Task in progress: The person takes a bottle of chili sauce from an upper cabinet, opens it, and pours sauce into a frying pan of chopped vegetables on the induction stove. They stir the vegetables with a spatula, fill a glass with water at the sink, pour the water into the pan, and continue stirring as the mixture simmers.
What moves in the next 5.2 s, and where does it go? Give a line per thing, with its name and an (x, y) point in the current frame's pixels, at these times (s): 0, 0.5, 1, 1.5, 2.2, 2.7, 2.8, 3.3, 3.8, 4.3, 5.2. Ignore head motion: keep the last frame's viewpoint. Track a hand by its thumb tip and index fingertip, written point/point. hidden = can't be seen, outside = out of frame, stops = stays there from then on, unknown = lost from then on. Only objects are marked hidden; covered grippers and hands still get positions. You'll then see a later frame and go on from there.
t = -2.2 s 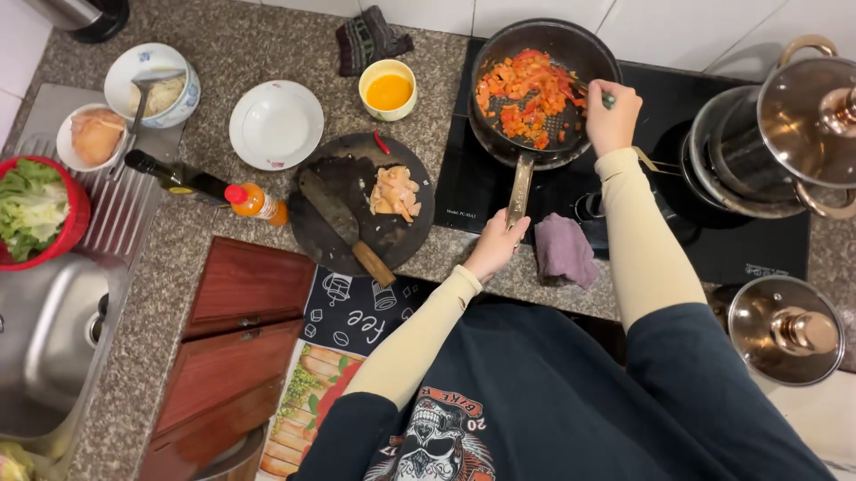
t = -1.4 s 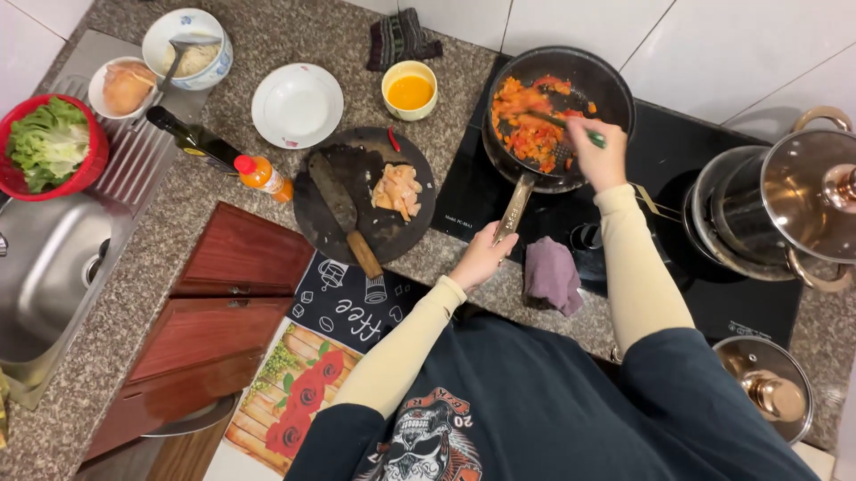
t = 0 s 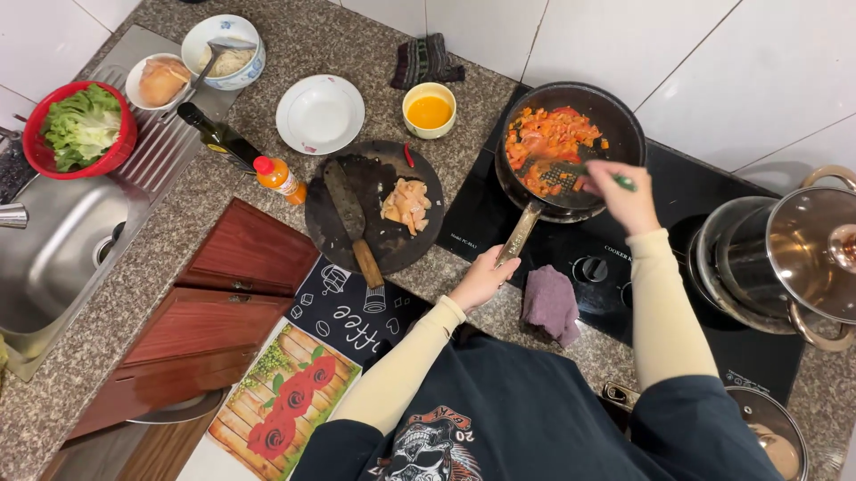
green chopsticks: (591, 172) (608, 134) (551, 128) (567, 133) (603, 139) (554, 120) (566, 109) (605, 152) (600, 193) (573, 174) (558, 136)
right hand: (595, 168)/(586, 163) (607, 123)/(606, 121) (559, 114)/(548, 121) (560, 125)/(552, 131) (599, 133)/(598, 129) (547, 115)/(543, 118) (561, 96)/(557, 103) (605, 157)/(598, 154) (605, 189)/(603, 186) (574, 169)/(573, 168) (558, 130)/(556, 128)

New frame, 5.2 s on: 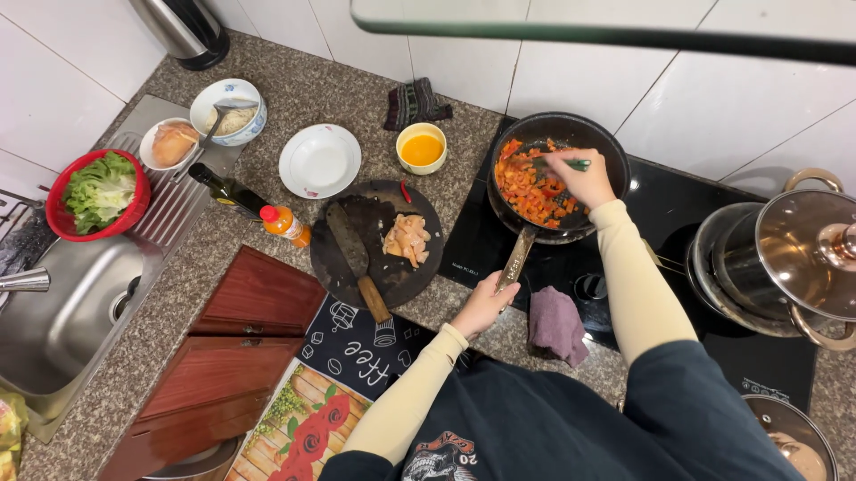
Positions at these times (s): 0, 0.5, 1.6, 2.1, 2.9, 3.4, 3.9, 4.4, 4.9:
green chopsticks: (556, 163) (613, 199) (587, 216) (616, 172) (604, 182) (623, 193) (596, 154) (543, 177) (612, 176)
right hand: (555, 158)/(554, 156) (611, 188)/(607, 187) (590, 208)/(589, 210) (608, 159)/(607, 159) (597, 181)/(591, 180) (614, 188)/(612, 186) (585, 144)/(586, 149) (537, 179)/(534, 175) (614, 176)/(608, 173)

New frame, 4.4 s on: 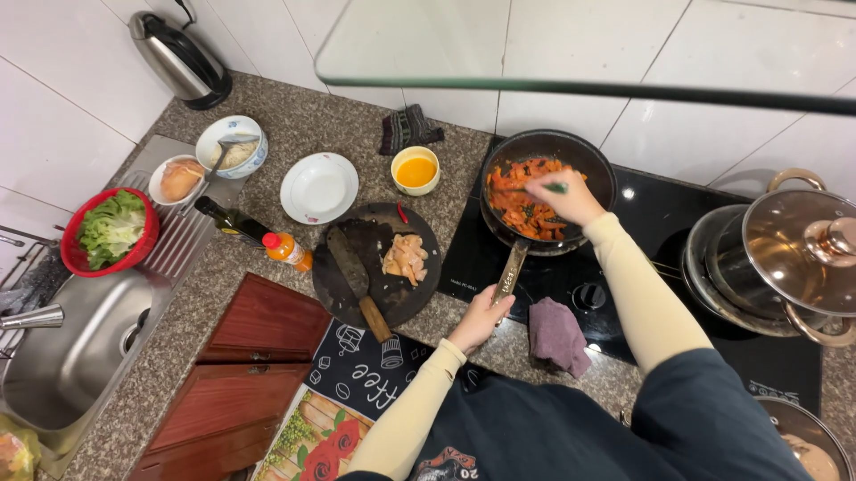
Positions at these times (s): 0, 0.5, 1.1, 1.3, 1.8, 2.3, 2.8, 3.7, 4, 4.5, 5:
black frying pan: (548, 190) (544, 188) (545, 193) (543, 208) (552, 196) (554, 206) (551, 200) (548, 196) (542, 184) (550, 190) (548, 189)
green chopsticks: (535, 188) (602, 183) (623, 234) (671, 243) (687, 236) (639, 223) (626, 215) (613, 234) (585, 236) (608, 216) (586, 220)
left hand: (513, 297)/(513, 297) (511, 299)/(512, 296) (525, 284)/(516, 295) (515, 307)/(505, 321) (518, 281)/(511, 295) (513, 312)/(508, 321) (515, 300)/(506, 310) (518, 301)/(511, 308) (518, 295)/(511, 303) (513, 292)/(508, 298) (512, 285)/(504, 292)
right hand: (529, 190)/(526, 186) (604, 183)/(598, 181) (627, 230)/(617, 224) (685, 251)/(673, 240) (706, 243)/(689, 229) (653, 216)/(640, 212) (627, 206)/(620, 209) (610, 219)/(611, 217) (598, 230)/(587, 231) (605, 209)/(607, 207) (571, 221)/(566, 221)

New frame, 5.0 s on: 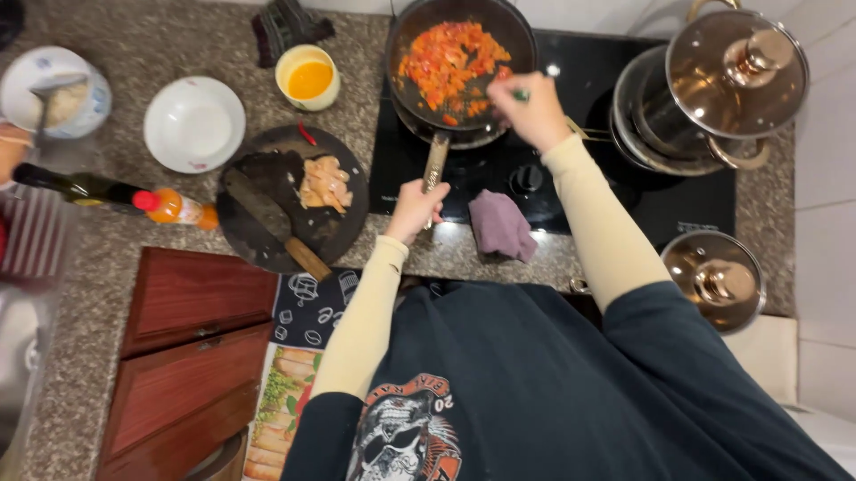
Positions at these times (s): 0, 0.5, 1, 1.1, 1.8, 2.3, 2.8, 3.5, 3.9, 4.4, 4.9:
black frying pan: (460, 60) (455, 62) (446, 58) (446, 55) (443, 56) (439, 56) (440, 57) (441, 54) (441, 56) (439, 56) (439, 65)
green chopsticks: (507, 88) (482, 82) (510, 49) (469, 61) (502, 78) (511, 83) (516, 84) (504, 101) (506, 101) (521, 120) (539, 125)
right hand: (490, 93)/(486, 96) (478, 82)/(478, 82) (507, 39)/(507, 36) (473, 54)/(469, 45) (498, 66)/(496, 58) (509, 89)/(506, 83) (517, 84)/(517, 83) (505, 107)/(501, 99) (506, 112)/(503, 105) (520, 134)/(518, 124) (542, 126)/(542, 118)

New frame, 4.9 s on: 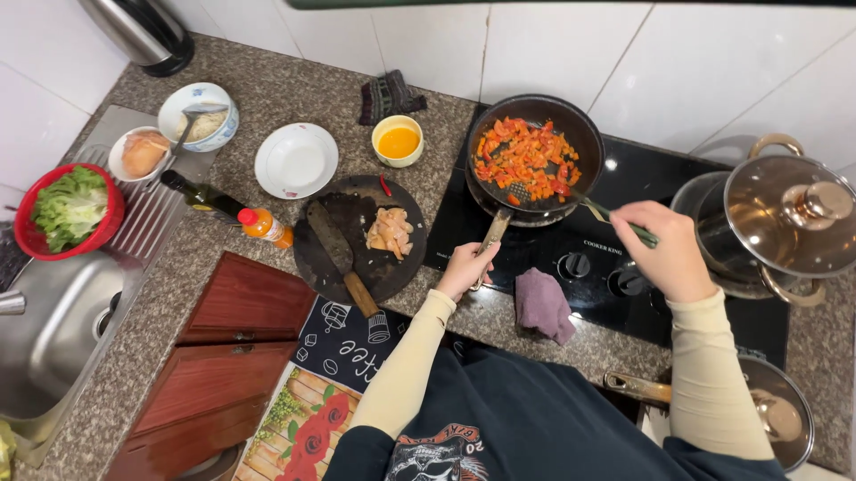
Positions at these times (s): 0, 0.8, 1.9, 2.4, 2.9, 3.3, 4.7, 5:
black frying pan: (535, 154) (431, 216) hidden hidden hidden hidden hidden hidden
green chopsticks: (613, 218) (380, 255) hidden hidden hidden hidden hidden hidden
left hand: (498, 244)/(495, 258) (293, 346)/(301, 331) (127, 375)/(138, 364) (62, 351)/(70, 343) outside outside outside outside
right hand: (615, 219)/(616, 213) (405, 258)/(399, 261) (366, 171)/(376, 182) (357, 148)/(371, 159) (101, 189)/(99, 178) outside unknown

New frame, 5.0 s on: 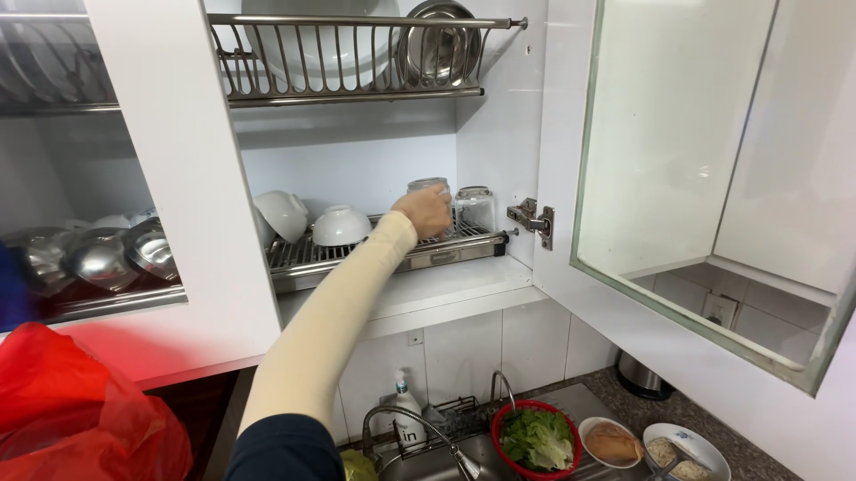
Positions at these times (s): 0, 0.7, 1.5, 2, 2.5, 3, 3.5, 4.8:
clear glass mug with handle: (429, 198) (383, 462) outside (517, 454) (502, 412) (501, 400) stops
left hand: (437, 233)/(429, 222) (330, 412)/(340, 437) outside (483, 479)/outside (458, 375)/(464, 380) (478, 358)/(485, 373) (488, 371)/(486, 387) (485, 404)/(479, 417)

